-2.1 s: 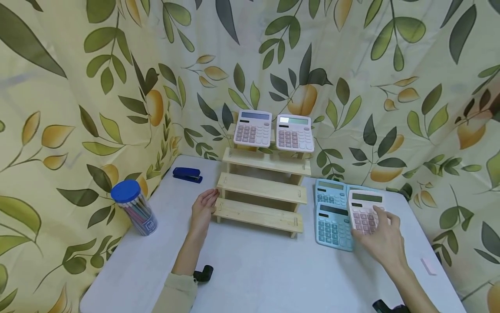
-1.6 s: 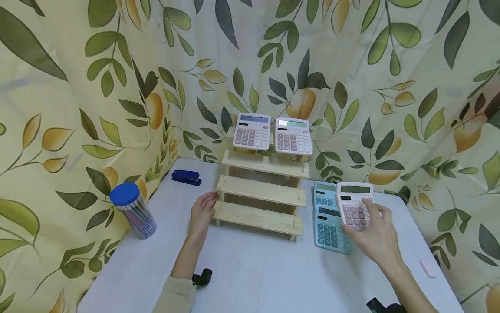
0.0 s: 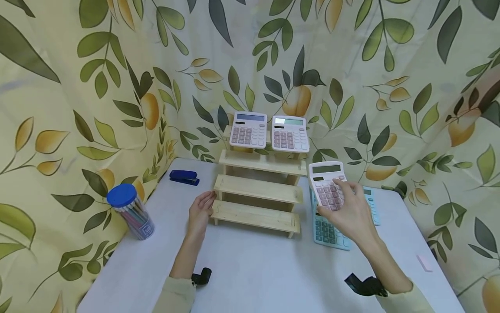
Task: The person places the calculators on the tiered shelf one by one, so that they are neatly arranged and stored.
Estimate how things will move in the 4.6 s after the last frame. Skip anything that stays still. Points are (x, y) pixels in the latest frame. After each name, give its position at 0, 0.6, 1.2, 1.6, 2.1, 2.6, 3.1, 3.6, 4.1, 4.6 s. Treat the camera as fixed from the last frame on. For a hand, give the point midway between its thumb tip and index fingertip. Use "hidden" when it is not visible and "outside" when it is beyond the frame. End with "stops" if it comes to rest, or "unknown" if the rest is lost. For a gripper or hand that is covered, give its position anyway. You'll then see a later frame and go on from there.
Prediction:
pink calculator: (329, 186) (315, 183) (300, 179) (291, 176) (280, 172) (270, 168) (260, 165) (256, 163) (254, 161) (249, 160)
right hand: (336, 193) (324, 191) (309, 187) (299, 183) (287, 179) (276, 175) (265, 172) (260, 170) (254, 167) (245, 170)

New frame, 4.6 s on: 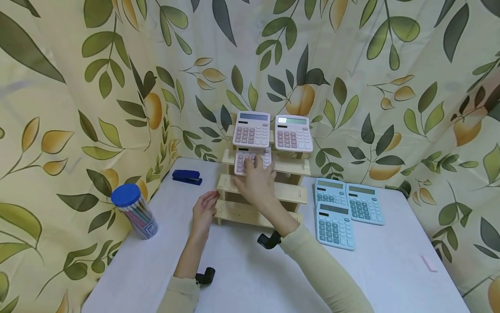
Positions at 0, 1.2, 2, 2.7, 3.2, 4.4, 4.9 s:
right hand: (249, 169) (258, 175) (297, 186) (324, 200) (336, 214) (330, 221) (332, 221)

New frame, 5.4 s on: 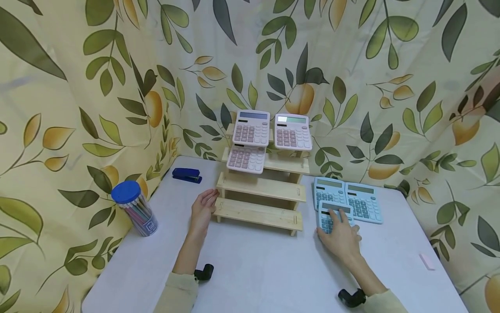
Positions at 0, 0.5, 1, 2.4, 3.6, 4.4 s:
light blue calculator: (335, 221) (337, 215) (337, 205) (317, 183) (291, 171) (285, 164)
right hand: (333, 219) (334, 213) (335, 204) (316, 183) (290, 171) (282, 167)

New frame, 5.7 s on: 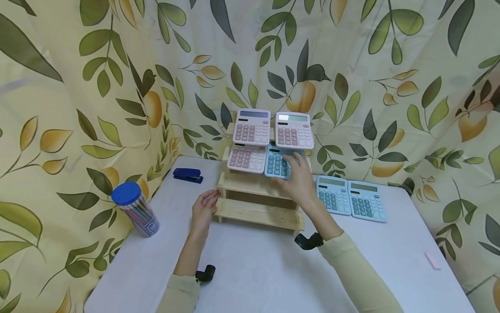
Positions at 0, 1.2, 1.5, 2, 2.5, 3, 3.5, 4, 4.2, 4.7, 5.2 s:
right hand: (287, 168) (330, 194) (338, 204) (342, 203) (341, 202) (336, 201) (335, 200) (335, 199) stops

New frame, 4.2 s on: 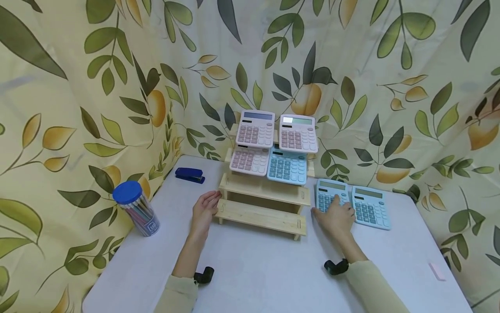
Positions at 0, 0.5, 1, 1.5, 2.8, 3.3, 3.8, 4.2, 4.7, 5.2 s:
light blue calculator: (333, 197) (332, 196) (332, 197) (338, 198) (332, 207) (322, 207) (313, 206) (306, 206) (303, 205) (296, 206)
right hand: (336, 203) (336, 200) (339, 200) (342, 203) (335, 214) (328, 212) (320, 211) (314, 210) (309, 209) (304, 210)

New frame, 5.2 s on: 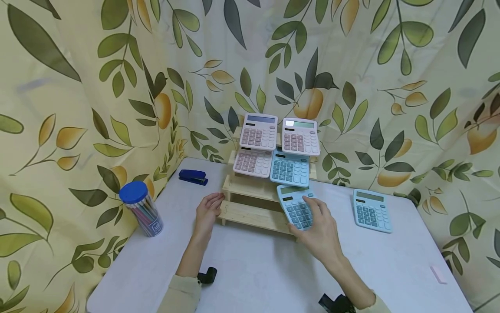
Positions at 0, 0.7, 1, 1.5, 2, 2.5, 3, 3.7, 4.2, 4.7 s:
light blue calculator: (298, 207) (283, 203) (277, 200) (270, 197) (263, 194) (257, 191) (256, 191) (249, 188) stops
right hand: (306, 211) (287, 207) (282, 206) (275, 203) (268, 199) (259, 197) (254, 198) (246, 197) (248, 199) (265, 204)

